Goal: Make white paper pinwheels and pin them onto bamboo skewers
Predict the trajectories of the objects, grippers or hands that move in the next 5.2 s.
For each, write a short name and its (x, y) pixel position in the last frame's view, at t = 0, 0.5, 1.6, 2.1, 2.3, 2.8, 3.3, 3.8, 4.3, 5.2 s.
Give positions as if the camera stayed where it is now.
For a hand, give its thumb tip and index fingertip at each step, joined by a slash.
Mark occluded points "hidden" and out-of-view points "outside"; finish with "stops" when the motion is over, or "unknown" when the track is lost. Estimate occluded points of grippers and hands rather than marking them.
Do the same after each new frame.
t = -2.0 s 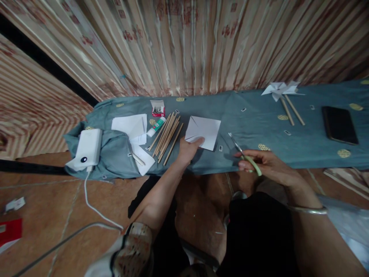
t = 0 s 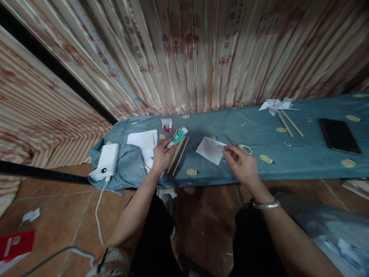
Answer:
green and white glue tube: (179, 136) (218, 150) (220, 138) (215, 138) (213, 138) (212, 139) (212, 140) (214, 140) (215, 138) (212, 139)
white glue cap: (170, 145) (201, 159) hidden hidden hidden hidden hidden hidden hidden hidden
left hand: (176, 145)/(175, 139) (208, 161)/(205, 155) (215, 165)/(214, 156) stops
right hand: (223, 152)/(222, 148) (216, 150)/(215, 153) (215, 144)/(219, 146) (211, 145)/(217, 146) (210, 145)/(216, 145) (210, 146)/(214, 147) (210, 147)/(214, 147) (212, 148)/(217, 147) (211, 146)/(216, 145) (209, 146)/(213, 147)

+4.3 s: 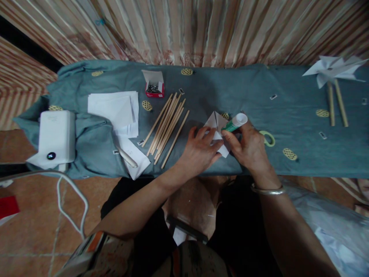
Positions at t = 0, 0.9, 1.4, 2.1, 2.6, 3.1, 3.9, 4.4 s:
white paper square for pinwheel: (217, 130) (216, 129) (217, 129) (224, 134) (221, 137) stops
green and white glue tube: (235, 123) (230, 123) (230, 127) (263, 118) (260, 135) (241, 150) (236, 153) (231, 153)
white glue cap: hidden hidden hidden hidden (193, 149) (196, 146) (207, 154) (205, 155)
left hand: (218, 154)/(221, 143) (219, 155)/(219, 144) (219, 154)/(220, 143) (219, 155)/(221, 143) (202, 152)/(204, 128) (198, 152)/(199, 137) (213, 164)/(210, 147) (212, 164)/(209, 148)
right hand: (223, 132)/(227, 129) (218, 132)/(222, 131) (221, 135)/(224, 131) (244, 123)/(246, 123) (259, 131)/(254, 136) (242, 149)/(239, 152) (239, 156)/(239, 154) (233, 156)/(232, 152)

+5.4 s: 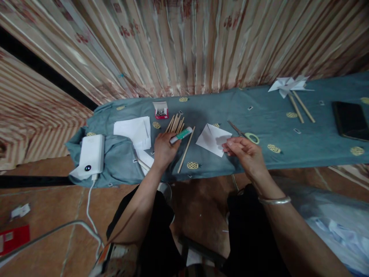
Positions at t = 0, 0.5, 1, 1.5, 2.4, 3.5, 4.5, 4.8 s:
white glue cap: (174, 140) (176, 143) (179, 146) stops
left hand: (178, 140)/(177, 136) (191, 144)/(184, 135) (214, 151)/(214, 151) (213, 150)/(213, 150) (216, 162)/(218, 160) stops
right hand: (227, 142)/(228, 143) (227, 145)/(225, 145) (228, 146)/(219, 140) (225, 153)/(219, 144) (220, 155)/(220, 157) (219, 155)/(220, 157) (217, 158)/(209, 152) (227, 152)/(221, 137)

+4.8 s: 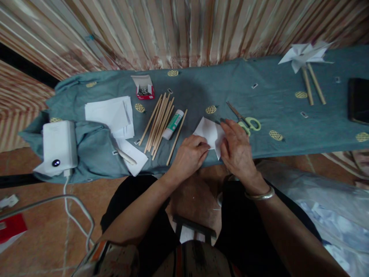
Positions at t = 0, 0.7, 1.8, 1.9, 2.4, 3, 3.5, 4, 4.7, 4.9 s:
left hand: (209, 151)/(210, 150) (208, 156)/(206, 151) (209, 157)/(211, 150) (209, 158)/(212, 150) (209, 157)/(210, 155) (209, 156)/(210, 153) (209, 156)/(211, 154) (209, 156)/(209, 154) (192, 143)/(197, 143) (205, 153)/(204, 150)
right hand: (223, 142)/(217, 124) (221, 143)/(215, 140) (213, 148)/(213, 147) (213, 147)/(212, 147) (211, 146)/(211, 146) (211, 146)/(210, 146) (211, 146)/(207, 145) (212, 152)/(202, 144) (220, 140)/(219, 133) (219, 142)/(217, 138)

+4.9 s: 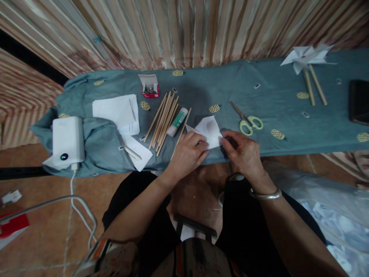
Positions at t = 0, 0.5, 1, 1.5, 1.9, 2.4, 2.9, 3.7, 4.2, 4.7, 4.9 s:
left hand: (208, 150)/(208, 146) (208, 149)/(207, 150) (209, 155)/(208, 155) (209, 156)/(208, 157) (211, 156)/(211, 152) stops
right hand: (222, 139)/(220, 135) (228, 147)/(218, 139) (221, 153)/(219, 147) (218, 147)/(217, 146) (216, 147)/(217, 146) (214, 147)/(215, 146) (215, 147)/(216, 146) (219, 146)/(211, 144) (216, 149)/(208, 146) (213, 149)/(203, 144) (215, 151)/(207, 144)

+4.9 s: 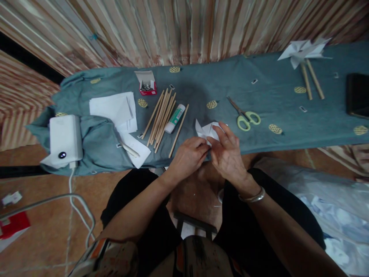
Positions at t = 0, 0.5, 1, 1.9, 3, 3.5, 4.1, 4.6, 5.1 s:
white paper square for pinwheel: (208, 132) (211, 134) (209, 137) (201, 132) (198, 134) (194, 134) stops
left hand: (207, 151)/(209, 150) (195, 140)/(201, 139) (207, 157)/(211, 152) (200, 148)/(203, 144) (198, 147)/(202, 145) (195, 146)/(198, 145) stops
right hand: (213, 146)/(204, 140) (223, 134)/(221, 124) (224, 137)/(223, 133) (214, 146)/(213, 138) (206, 139)/(207, 136) (204, 143)/(201, 139) (203, 141)/(202, 143) stops

